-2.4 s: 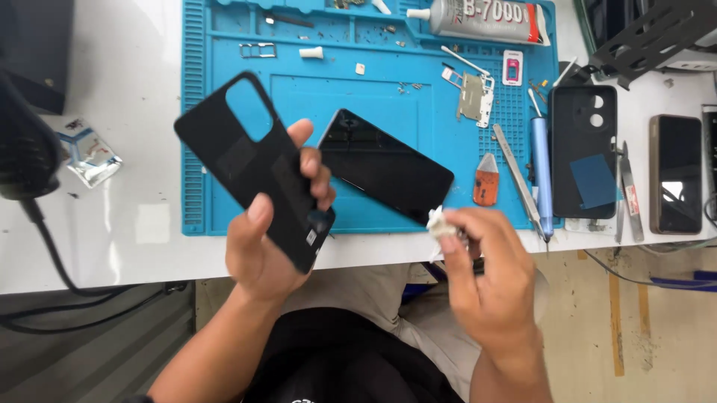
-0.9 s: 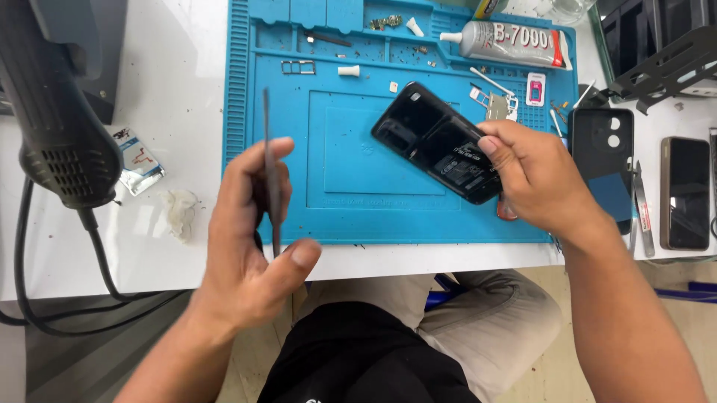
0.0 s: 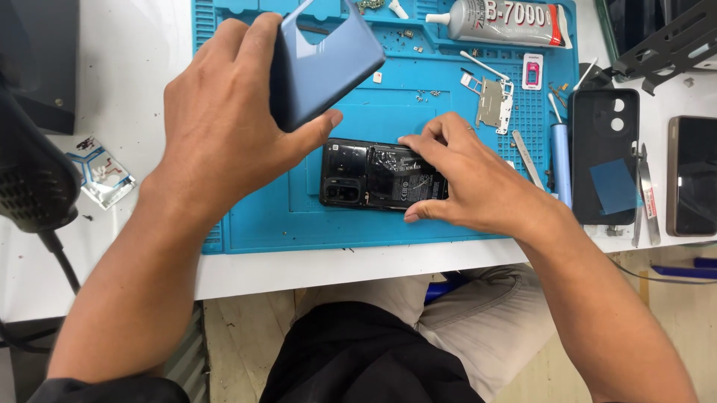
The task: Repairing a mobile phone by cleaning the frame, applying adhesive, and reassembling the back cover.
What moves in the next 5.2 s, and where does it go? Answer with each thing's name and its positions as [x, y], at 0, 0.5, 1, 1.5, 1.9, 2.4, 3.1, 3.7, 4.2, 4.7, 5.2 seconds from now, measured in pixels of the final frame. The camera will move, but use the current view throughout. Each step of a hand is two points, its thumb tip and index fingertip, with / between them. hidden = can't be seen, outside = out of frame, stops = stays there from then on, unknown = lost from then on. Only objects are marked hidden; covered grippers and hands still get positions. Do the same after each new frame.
blue phone back cover: [300, 84] [331, 114] [364, 141] [352, 132] [274, 102] [283, 101] [259, 113] stops
B-7000 glue tube: [507, 22] [507, 22] [507, 22] [507, 22] [495, 17] [504, 71] [458, 127] [501, 232] [485, 216] [509, 187] [450, 108]
white glue cap with pin: [437, 18] [437, 18] [437, 18] [437, 18] [436, 16] [417, 62] [361, 136] [390, 198] [380, 170] [373, 149] [296, 85]
left hand: [335, 117]/[276, 17] [354, 165]/[323, 50] [382, 186]/[374, 78] [374, 173]/[345, 75] [319, 133]/[245, 54] [342, 135]/[265, 32] [363, 144]/[365, 122] [391, 183]/[374, 224] [377, 135]/[360, 191] [384, 158]/[391, 145] [266, 63]/[292, 130]
right hand: [408, 224]/[399, 140] [404, 216]/[422, 143] [416, 215]/[437, 158] [494, 145]/[487, 115] [527, 52]/outside [503, 100]/[509, 36] [470, 149]/[505, 91] [458, 237]/[452, 185] [445, 217]/[453, 170] [456, 186]/[466, 141] [388, 121]/[398, 109]

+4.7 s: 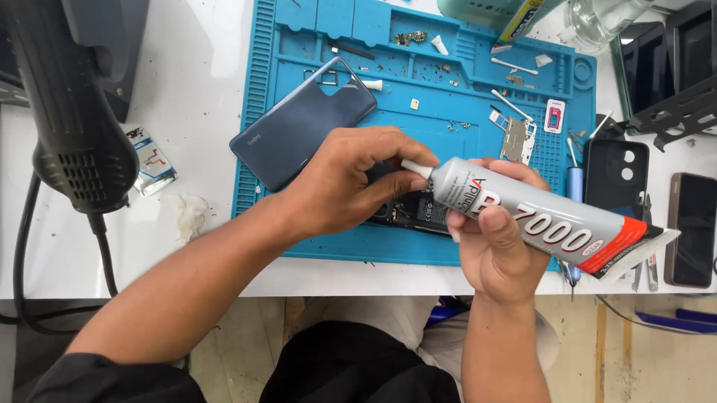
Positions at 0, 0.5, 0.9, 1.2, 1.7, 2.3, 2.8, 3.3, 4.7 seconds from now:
B-7000 glue tube: [540, 219] [483, 140] [466, 130] [467, 128] [471, 124] [485, 125] [505, 131] [520, 136] [575, 158]
white glue cap with pin: [417, 169] [351, 101] [349, 101] [351, 102] [345, 97] [338, 93] [333, 92] stops
left hand: [425, 179]/[434, 167] [337, 79]/[343, 142] [338, 79]/[345, 140] [340, 80]/[348, 140] [331, 78]/[349, 136] [323, 76]/[344, 129] [322, 75]/[339, 123] [318, 73]/[337, 125] [321, 76]/[331, 129]
right hand: [490, 212]/[499, 171] [428, 144]/[436, 134] [416, 135]/[423, 134] [412, 134]/[421, 139] [415, 133]/[420, 143] [424, 133]/[426, 140] [440, 138]/[443, 141] [454, 141]/[457, 143] [503, 156]/[506, 156]

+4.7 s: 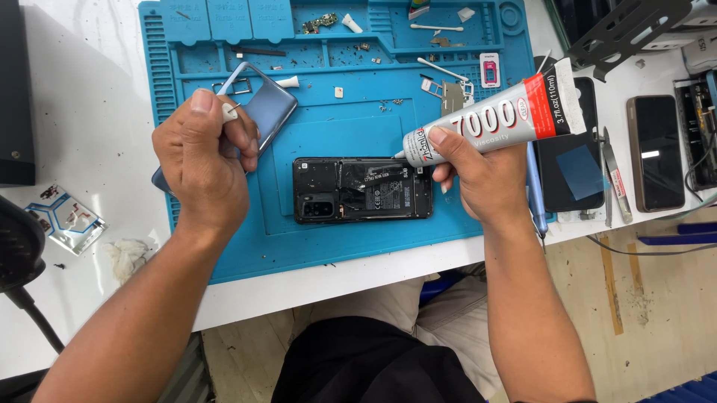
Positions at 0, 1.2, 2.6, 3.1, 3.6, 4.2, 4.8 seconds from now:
B-7000 glue tube: [493, 121] [516, 127] [508, 124] [526, 129] [536, 140] [538, 162] [539, 190]
right hand: [434, 131]/[440, 129] [459, 130]/[469, 135] [448, 130]/[457, 133] [470, 132]/[482, 136] [483, 139]/[495, 139] [486, 160]/[500, 158] [488, 185]/[506, 177]

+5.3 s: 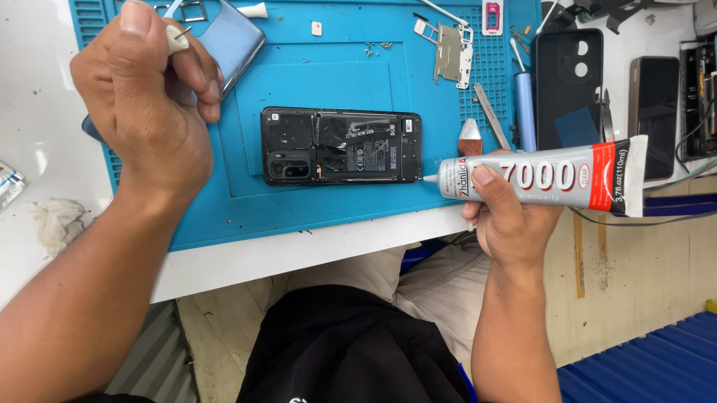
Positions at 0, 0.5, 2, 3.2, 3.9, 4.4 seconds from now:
B-7000 glue tube: [538, 177] [426, 100] [379, 85] [376, 107] [377, 117] [377, 126]
white glue cap with pin: [176, 39] [142, 14] [130, 18] [142, 22] [148, 24] hidden
left hand: [140, 14]/[199, 87] [103, 6]/[180, 77] outside/[168, 88] [95, 9]/[184, 80] [95, 13]/[188, 80] [101, 16]/[187, 79]
right hand: [482, 167]/[499, 159] [350, 109]/[365, 85] [312, 99]/[327, 95] [313, 122]/[321, 123] [312, 137]/[326, 127] [309, 148]/[323, 131]

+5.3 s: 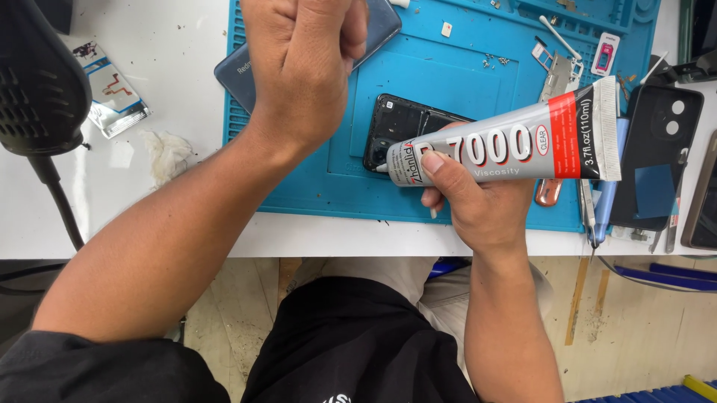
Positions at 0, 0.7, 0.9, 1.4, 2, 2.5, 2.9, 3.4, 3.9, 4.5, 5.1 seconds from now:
B-7000 glue tube: [502, 146] [518, 152] [523, 154] [538, 162] [554, 172] [565, 179] [577, 184] [584, 188] [592, 194] [604, 200] [616, 208]
left hand: outside/[356, 50] outside/[346, 50] outside/[343, 48] outside/[346, 48] outside/[344, 42] outside/[332, 38] outside/[331, 31] outside/[318, 23] outside/[314, 26] outside/[309, 30] outside/[308, 37]
right hand: [430, 154]/[440, 142] [445, 157]/[456, 149] [451, 157]/[458, 156] [466, 163]/[475, 158] [482, 168]/[493, 170] [495, 173]/[510, 169] [506, 178]/[524, 172] [515, 181]/[539, 170] [527, 186]/[562, 173] [540, 188]/[568, 175] [554, 195]/[603, 177]

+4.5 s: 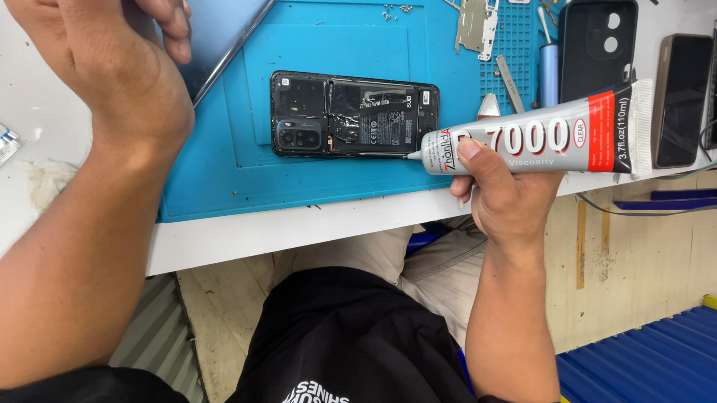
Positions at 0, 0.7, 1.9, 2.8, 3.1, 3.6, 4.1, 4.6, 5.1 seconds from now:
B-7000 glue tube: [536, 139] [551, 145] [578, 162] [543, 214] [536, 214] [559, 230] [574, 238] [560, 226] outside
white glue cap with pin: hidden hidden [242, 22] hidden hidden [513, 217] [486, 203] [534, 217] outside
left hand: outside/[165, 19] outside/[166, 27] [220, 9]/[256, 62] [560, 236]/[521, 246] [548, 230]/[514, 241] [531, 230]/[527, 216] [514, 234]/[556, 188] [520, 223]/[529, 221] outside
right hand: [469, 140]/[498, 120] [486, 144]/[536, 115] [551, 154]/[548, 148] [553, 231]/[532, 189] [546, 230]/[526, 191] [538, 239]/[534, 200] [549, 245]/[550, 206] [544, 231]/[534, 201] [581, 268]/[565, 212]

